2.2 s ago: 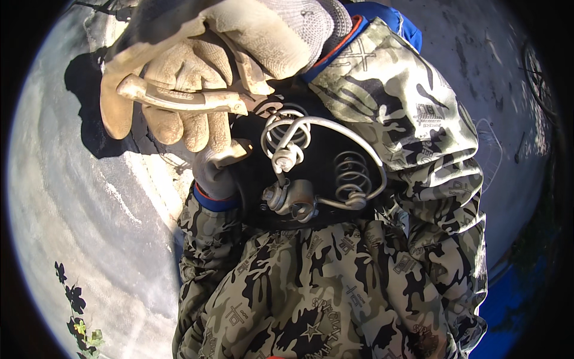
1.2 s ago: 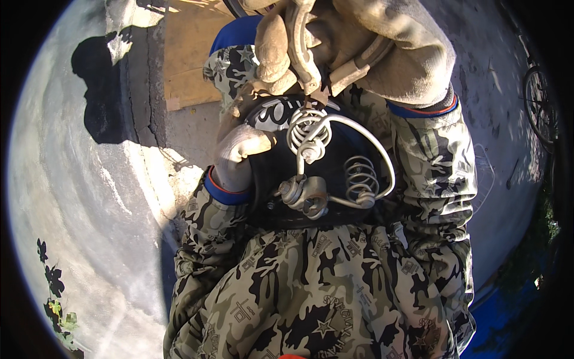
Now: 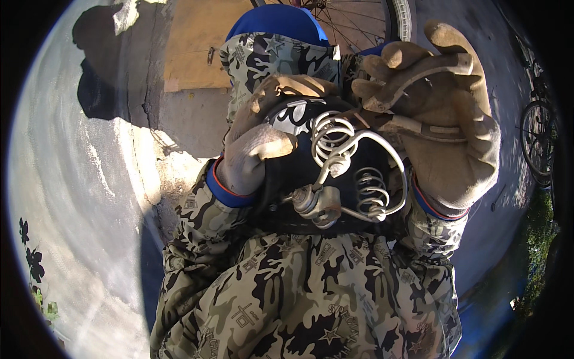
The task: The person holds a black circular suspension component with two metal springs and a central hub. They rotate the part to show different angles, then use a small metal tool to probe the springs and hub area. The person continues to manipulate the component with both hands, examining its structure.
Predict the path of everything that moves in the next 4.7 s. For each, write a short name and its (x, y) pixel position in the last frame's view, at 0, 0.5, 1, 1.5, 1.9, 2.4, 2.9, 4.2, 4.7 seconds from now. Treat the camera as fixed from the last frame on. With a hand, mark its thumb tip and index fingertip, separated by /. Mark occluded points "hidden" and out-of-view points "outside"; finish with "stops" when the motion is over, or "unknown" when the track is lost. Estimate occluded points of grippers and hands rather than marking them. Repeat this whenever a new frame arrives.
black bicycle saddle with metal springs: (326, 172) (334, 168) (330, 164) (322, 166) (323, 165) (324, 165) (319, 165) (307, 162) (314, 166)
needle-nose pliers: (387, 112) (343, 84) (442, 81) (436, 166) (424, 178) (424, 179) (422, 160) (393, 141) (419, 165)
left hand: (265, 152)/(285, 140) (283, 140)/(300, 122) (283, 125)/(293, 124) (252, 135)/(261, 121) (266, 121)/(290, 96) (271, 112)/(295, 75) (262, 124)/(265, 91) (242, 125)/(240, 119) (277, 125)/(277, 119)
right hand: (506, 130)/(441, 36) outside (504, 47)/outside (506, 166)/(480, 114) (494, 200)/(489, 133) (493, 202)/(492, 134) (496, 157)/(452, 98) (450, 53)/(352, 30) (500, 155)/(430, 76)

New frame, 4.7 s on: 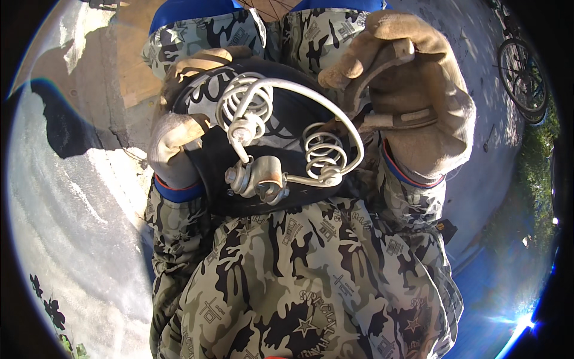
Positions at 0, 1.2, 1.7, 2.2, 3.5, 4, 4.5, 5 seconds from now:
black bicycle saddle with metal springs: (266, 144) (264, 145) (261, 144) (262, 145) (261, 142) (257, 143) (270, 135) (276, 135)
needle-nose pliers: (361, 113) (360, 116) (341, 92) (359, 119) (370, 63) (334, 63) (326, 81) (325, 86)
left hand: (218, 113)/(217, 106) (195, 119)/(200, 121) (185, 126)/(189, 118) (199, 117)/(204, 109) (197, 124)/(181, 91) (186, 126)/(173, 98) (212, 112)/(210, 88) (210, 124)/(210, 106)
right hand: (471, 77)/(352, 7) (476, 97)/(369, 18) (468, 12)/outside (496, 116)/(391, 22) (483, 80)/(464, 15) (482, 54)/outside (412, 80)/(396, 36) (452, 87)/(403, 19)

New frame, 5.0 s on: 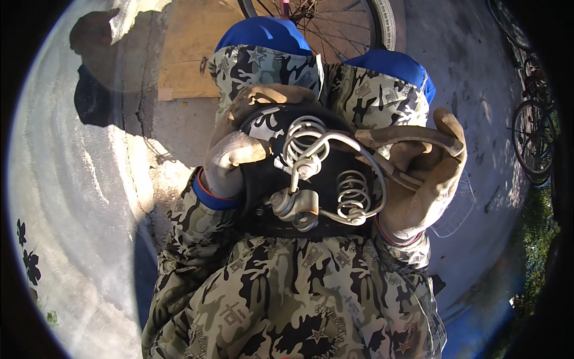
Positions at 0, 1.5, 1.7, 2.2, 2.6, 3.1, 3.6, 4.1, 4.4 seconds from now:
needle-nose pliers: (370, 147) (349, 125) (365, 141) (367, 146) (343, 111) (368, 126) (335, 101) (368, 137) (351, 122)
left hand: (253, 147)/(257, 130) (249, 151)/(260, 144) (257, 153)/(265, 146) (260, 149)/(268, 147) (258, 143)/(265, 141) (261, 142)/(271, 136) (260, 149)/(272, 138) (255, 159)/(272, 143) (250, 156)/(271, 140)
right hand: (463, 168)/(441, 103) (444, 84)/(386, 54) (468, 153)/(428, 81) (446, 162)/(426, 98) (408, 62)/(359, 40) (445, 117)/(414, 72) (390, 44)/(338, 28) (444, 129)/(420, 82) (433, 85)/(380, 42)

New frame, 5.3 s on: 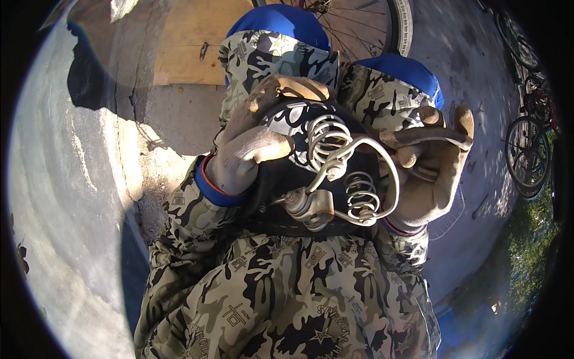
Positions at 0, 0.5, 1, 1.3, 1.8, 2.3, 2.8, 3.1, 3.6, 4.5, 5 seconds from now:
black bicycle saddle with metal springs: (325, 173) (324, 174) (323, 173) (322, 174) (321, 171) (323, 173) (326, 173) (319, 171) (312, 174) (291, 171) (292, 176)
needle-nose pliers: (391, 146) (395, 143) (388, 138) (388, 137) (341, 109) (388, 134) (367, 112) (367, 92) (394, 117) (352, 96) (402, 128)
left hand: (265, 159)/(283, 141) (270, 152)/(284, 142) (270, 142)/(283, 138) (263, 152)/(284, 137) (266, 144)/(283, 135) (275, 148)/(288, 131) (286, 144)/(295, 120) (268, 148)/(280, 119) (239, 145)/(252, 113) (227, 143)/(238, 116) (229, 146)/(237, 118)
right hand: (465, 160)/(459, 109) (465, 164)/(465, 110) (467, 148)/(453, 100) (461, 150)/(447, 98) (404, 38)/(350, 20) (486, 148)/(461, 84) (461, 61)/(401, 19) (455, 5)/outside (500, 103)/(454, 52) (348, 40)/(344, 19) (492, 88)/(439, 45)

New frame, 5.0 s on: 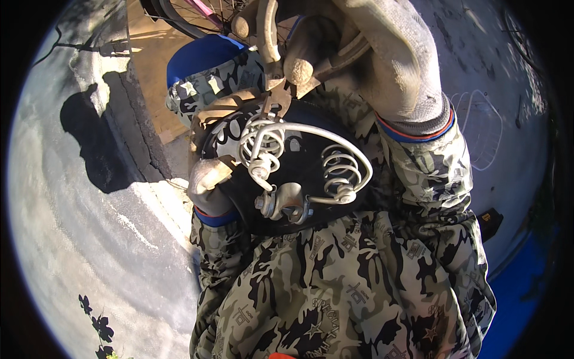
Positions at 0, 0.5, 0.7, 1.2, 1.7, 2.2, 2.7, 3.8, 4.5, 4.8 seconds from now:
black bicycle saddle with metal springs: (289, 170) (298, 163) (294, 161) (295, 159) (292, 160) (287, 160) stops
needle-nose pliers: (285, 86) (271, 93) (235, 98) (322, 79) (263, 97) (291, 84) (297, 98) (257, 100) (320, 92) (333, 95)
left hand: (221, 171)/(216, 146) (236, 165)/(233, 134) (236, 165)/(232, 132) (239, 162)/(237, 125) (240, 151)/(245, 110) (236, 151)/(246, 109) (237, 149)/(250, 103) (229, 149)/(248, 101) (225, 154)/(246, 110) (223, 158)/(242, 115)
right hand: outside outside (194, 19)/(183, 38) outside outside/(234, 2) outside (387, 27)/outside (286, 0)/(216, 12) (413, 25)/outside (440, 63)/(378, 7)

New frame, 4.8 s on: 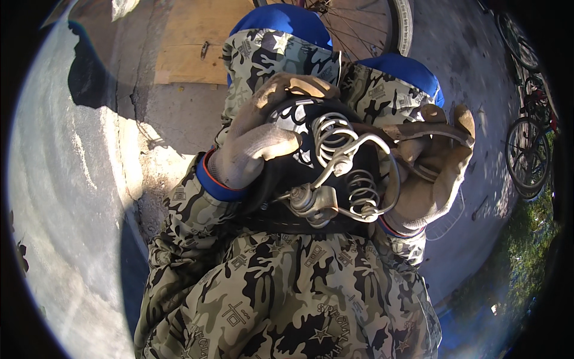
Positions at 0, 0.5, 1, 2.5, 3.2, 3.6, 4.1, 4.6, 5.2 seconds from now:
black bicycle saddle with metal springs: (329, 170) (327, 172) (327, 171) (324, 173) (298, 167) (275, 154) (275, 159) (277, 154) (318, 167)
needle-nose pliers: (391, 140) (384, 127) (379, 117) (363, 113) (416, 151) (338, 97) (380, 134) (287, 89) (434, 154)
left hand: (277, 136)/(302, 106) (281, 132)/(301, 105) (280, 131)/(309, 108) (286, 138)/(303, 100) (269, 125)/(289, 84) (238, 120)/(246, 102) (236, 126)/(243, 116) (228, 129)/(234, 124) (269, 119)/(316, 104)
right hand: (473, 165)/(460, 110) (480, 118)/(439, 56) (466, 84)/(421, 51) (439, 51)/(371, 16) (455, 133)/(432, 94) (349, 40)/(308, 7) (423, 86)/(391, 50) (277, 20)/(253, 18) (493, 180)/(484, 128)

